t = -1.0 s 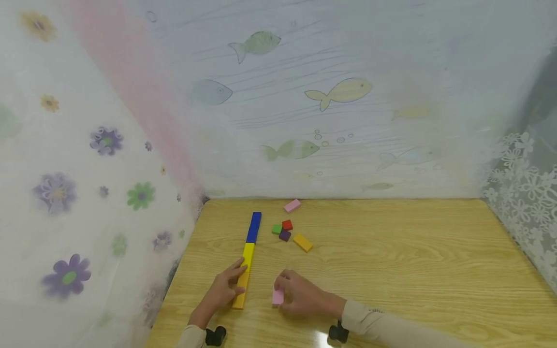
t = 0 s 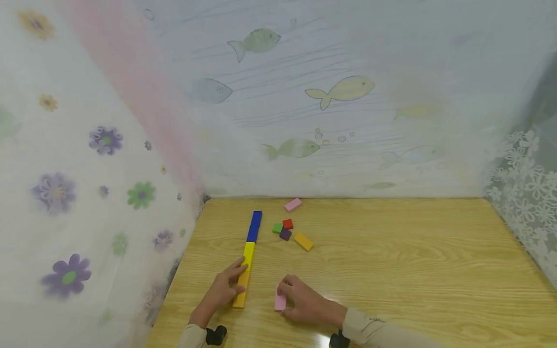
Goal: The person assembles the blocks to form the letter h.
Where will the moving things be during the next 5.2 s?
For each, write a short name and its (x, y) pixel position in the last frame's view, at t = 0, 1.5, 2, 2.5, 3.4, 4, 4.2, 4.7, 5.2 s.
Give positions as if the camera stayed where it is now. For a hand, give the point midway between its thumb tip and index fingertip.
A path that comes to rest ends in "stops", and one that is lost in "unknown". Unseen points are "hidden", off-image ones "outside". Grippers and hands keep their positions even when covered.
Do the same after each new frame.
right hand: (277, 304) (276, 283) (276, 262) (276, 246) (276, 223) (283, 212) (285, 209) stops

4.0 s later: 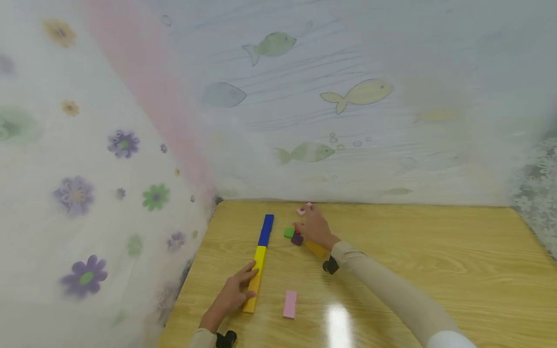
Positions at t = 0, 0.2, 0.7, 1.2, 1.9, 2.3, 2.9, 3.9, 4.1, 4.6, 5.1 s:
pink rectangular block: (304, 209) (304, 209) (304, 208) (301, 209) (300, 214) (304, 216) (306, 218) (308, 231) (307, 234) (303, 246) (299, 258)
right hand: (295, 217) (297, 213) (300, 209) (299, 211) (299, 212) (303, 213) (302, 218) (303, 231) (303, 235) (297, 246) (293, 259)

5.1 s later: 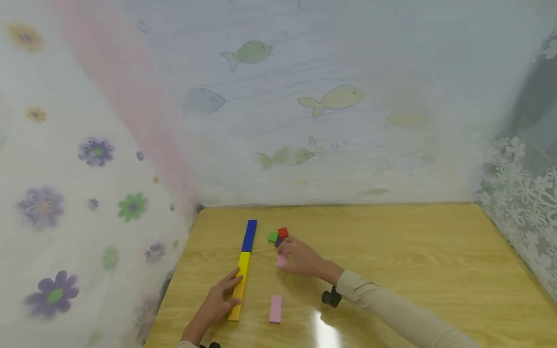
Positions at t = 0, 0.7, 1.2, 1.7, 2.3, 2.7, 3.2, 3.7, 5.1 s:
pink rectangular block: (282, 260) (280, 276) (279, 283) stops
right hand: (277, 262) (274, 278) (273, 285) (273, 288) (272, 287) (270, 292) (270, 291) (273, 278) (297, 253)

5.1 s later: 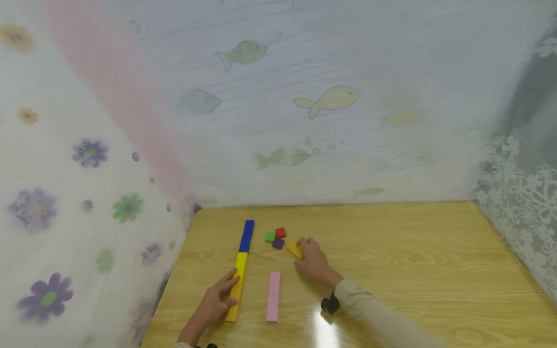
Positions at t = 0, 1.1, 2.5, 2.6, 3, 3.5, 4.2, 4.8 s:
orange-yellow rectangular block: (296, 250) (295, 246) (272, 249) (270, 249) (263, 251) (260, 255) (255, 259) (256, 258)
right hand: (294, 253) (296, 249) (273, 252) (271, 252) (265, 254) (262, 257) (258, 260) (257, 259)

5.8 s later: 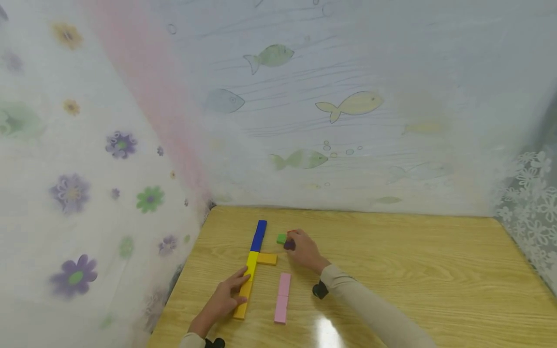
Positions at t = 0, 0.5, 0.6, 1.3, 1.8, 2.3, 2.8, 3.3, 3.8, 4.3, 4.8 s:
purple square block: (289, 245) (290, 245) (290, 245) (292, 244) (291, 246) (288, 250) (284, 255) (281, 259) stops
right hand: (284, 246) (287, 246) (287, 246) (290, 245) (289, 248) (286, 252) (283, 257) (279, 261) (278, 263) (278, 261) (279, 247)

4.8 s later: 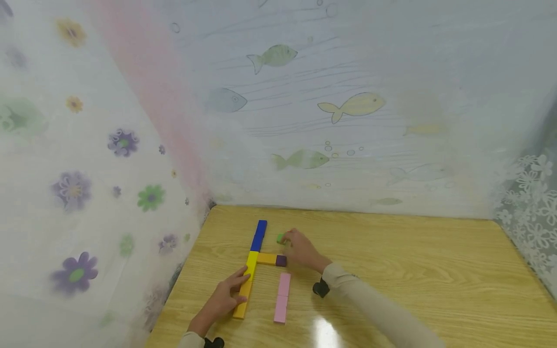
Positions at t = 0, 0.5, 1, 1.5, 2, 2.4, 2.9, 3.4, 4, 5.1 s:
red square block: (292, 235) (292, 235) (292, 234) (292, 235) (294, 236) (295, 235) (295, 237) (296, 243) (296, 252) (292, 262)
right hand: (280, 247) (286, 238) (291, 235) (288, 237) (289, 239) (291, 237) (290, 240) (291, 246) (290, 254) (286, 263)

